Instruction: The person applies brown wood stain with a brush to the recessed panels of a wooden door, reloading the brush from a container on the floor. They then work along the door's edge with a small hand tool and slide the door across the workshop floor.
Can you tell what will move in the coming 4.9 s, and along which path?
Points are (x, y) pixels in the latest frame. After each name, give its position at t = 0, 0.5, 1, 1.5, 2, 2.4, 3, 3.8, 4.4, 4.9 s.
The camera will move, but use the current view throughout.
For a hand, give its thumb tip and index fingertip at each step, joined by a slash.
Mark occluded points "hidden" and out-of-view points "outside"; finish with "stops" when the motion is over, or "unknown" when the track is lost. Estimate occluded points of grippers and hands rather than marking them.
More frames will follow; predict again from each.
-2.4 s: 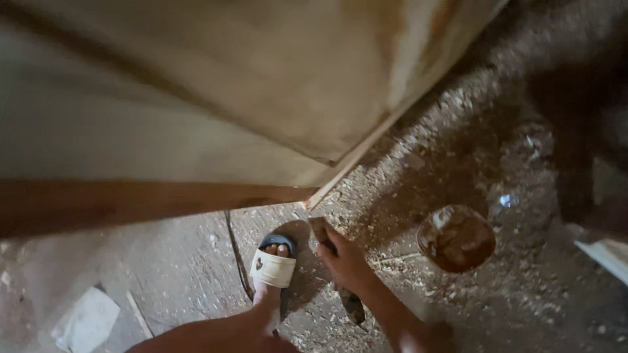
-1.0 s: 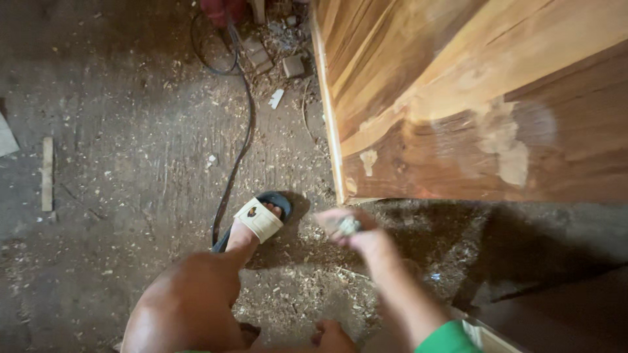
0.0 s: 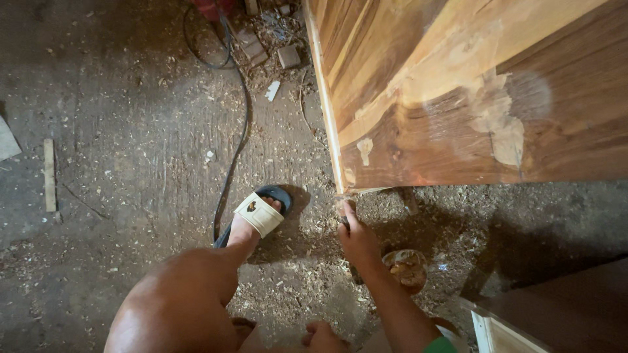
putty knife with worn handle: (350, 235) (360, 246) (359, 242) (366, 226) (364, 228) (362, 239) (319, 218) (327, 193) (320, 207) (316, 203)
left hand: (215, 269)/(206, 274) (211, 268)/(203, 273) (210, 269)/(201, 273) (212, 268)/(204, 271) (218, 263)/(210, 265) (219, 249)/(211, 251) (369, 193)/(363, 175) (372, 173)/(354, 168) stops
right hand: (341, 222)/(347, 197) (343, 231)/(354, 205) (349, 224)/(355, 202) (354, 216)/(354, 197) (342, 217)/(338, 197) (345, 225)/(342, 209) (326, 207)/(343, 189) (320, 188)/(354, 178) (330, 193)/(362, 173) (327, 193)/(360, 177)

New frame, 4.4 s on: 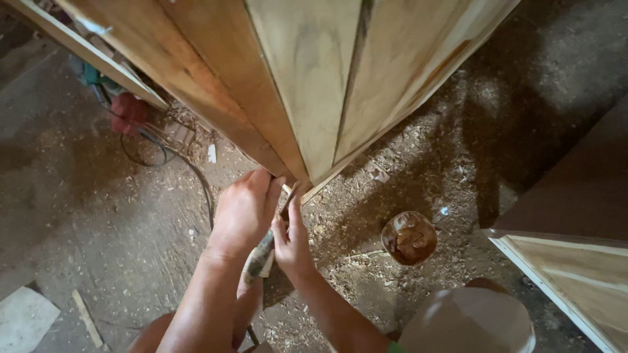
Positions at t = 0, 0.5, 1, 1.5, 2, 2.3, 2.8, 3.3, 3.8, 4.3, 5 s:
putty knife with worn handle: (275, 229) (275, 227) (279, 229) (280, 230) (279, 231) (283, 230) (279, 228) (283, 234) (301, 263) (434, 259) (442, 257)
right hand: (275, 214)/(296, 182) (279, 215)/(300, 186) (280, 220)/(297, 194) (279, 221)/(297, 193) (278, 224)/(293, 194) (282, 221)/(295, 191) (275, 223)/(294, 194) (280, 223)/(294, 191) (293, 247)/(294, 219) (418, 237)/(412, 249) (434, 239)/(426, 249)

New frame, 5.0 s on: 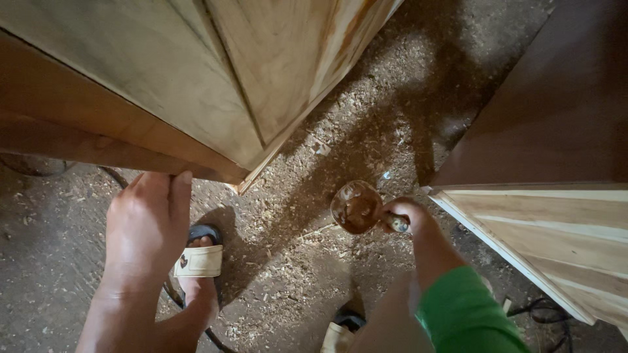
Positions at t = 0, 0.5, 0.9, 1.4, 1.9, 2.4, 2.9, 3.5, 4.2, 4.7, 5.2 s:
putty knife with worn handle: (389, 219) (391, 218) (388, 219) (404, 232) (271, 236) (237, 223) (234, 215) (233, 188) (251, 233) (256, 235) (246, 229)
left hand: (186, 175)/(177, 186) (186, 175)/(176, 187) (187, 174)/(176, 185) (197, 174)/(184, 185) (198, 166)/(183, 180) (198, 168)/(188, 181) (201, 171)/(189, 183) (205, 176)/(190, 188) (198, 168)/(188, 181) (198, 173)/(192, 181) (197, 170)/(187, 184)
right hand: (380, 203)/(374, 214) (383, 207)/(377, 217) (380, 209)/(374, 217) (392, 218)/(388, 231) (267, 221)/(258, 226) (237, 222)/(232, 211) (225, 211)/(234, 183) (193, 218)/(214, 191) (239, 208)/(235, 193) (244, 210)/(242, 213) (240, 210)/(243, 190)

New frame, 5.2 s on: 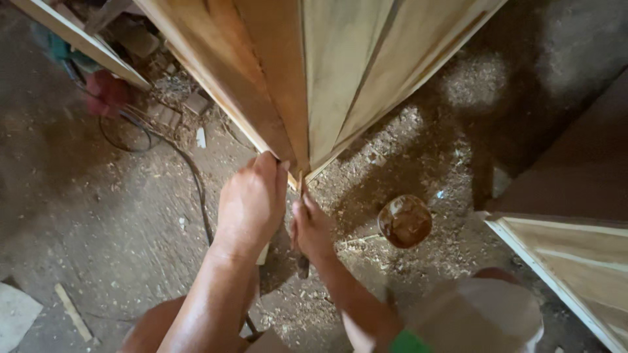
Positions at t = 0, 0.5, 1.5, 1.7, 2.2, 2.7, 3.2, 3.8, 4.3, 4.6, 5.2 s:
putty knife with worn handle: (301, 226) (299, 227) (295, 224) (286, 226) (294, 220) (291, 227) (289, 223) (307, 225) (308, 225) (303, 245) (332, 233)
left hand: (284, 164)/(271, 174) (281, 163)/(270, 171) (281, 165)/(269, 173) (281, 164)/(267, 173) (279, 165)/(267, 174) (276, 164)/(268, 167) (275, 163)/(265, 171) (275, 164)/(267, 168) (276, 160)/(268, 165) (277, 159)/(269, 165) (283, 139)/(260, 151)
right hand: (299, 206)/(302, 188) (297, 201)/(292, 189) (297, 203)/(305, 188) (282, 210)/(292, 191) (295, 207)/(304, 184) (291, 203)/(300, 185) (287, 205)/(292, 185) (305, 204)/(308, 192) (304, 204)/(302, 193) (283, 211)/(283, 218) (330, 204)/(320, 180)

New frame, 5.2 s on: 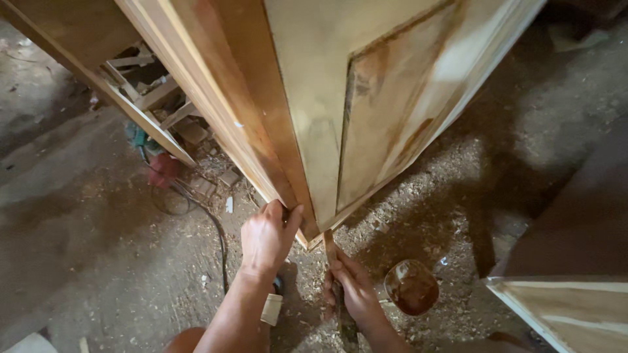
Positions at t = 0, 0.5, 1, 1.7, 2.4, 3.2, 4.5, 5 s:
putty knife with worn handle: (339, 291) (357, 292) (355, 291) (347, 299) (291, 269) (285, 262) (277, 267) (272, 264)
left hand: (300, 208)/(282, 217) (294, 204)/(275, 216) (275, 184)/(255, 200) (269, 184)/(250, 197) (354, 117)/(380, 23) (353, 97)/outside (350, 97)/outside (355, 90)/outside
right hand: (337, 263)/(329, 244) (362, 276)/(349, 274) (364, 277)/(349, 282) (351, 263)/(336, 283) (302, 237)/(317, 214) (294, 234)/(302, 213) (285, 231)/(296, 204) (279, 226)/(297, 196)

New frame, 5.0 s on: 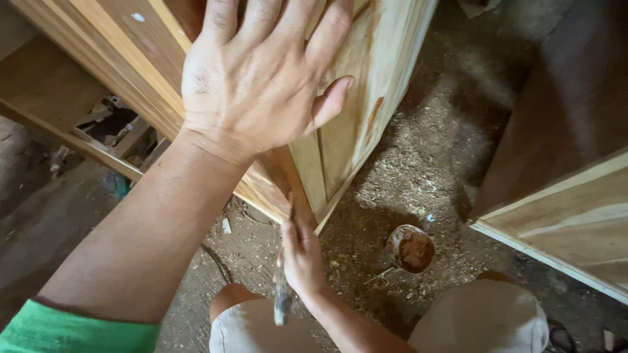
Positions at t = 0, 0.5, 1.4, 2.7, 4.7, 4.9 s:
putty knife with worn handle: (286, 260) (285, 258) (273, 250) (311, 259) (278, 267) (288, 272)
left hand: (321, 81)/(316, 12) (328, 79)/(323, 5) (340, 68)/outside (305, 64)/(294, 6) (273, 103)/(256, 67) (272, 97)/(253, 65)
right hand: (282, 224)/(290, 196) (277, 220)/(274, 205) (277, 204)/(273, 201) (298, 227)/(292, 221) (280, 245)/(292, 222) (283, 243)/(294, 220)

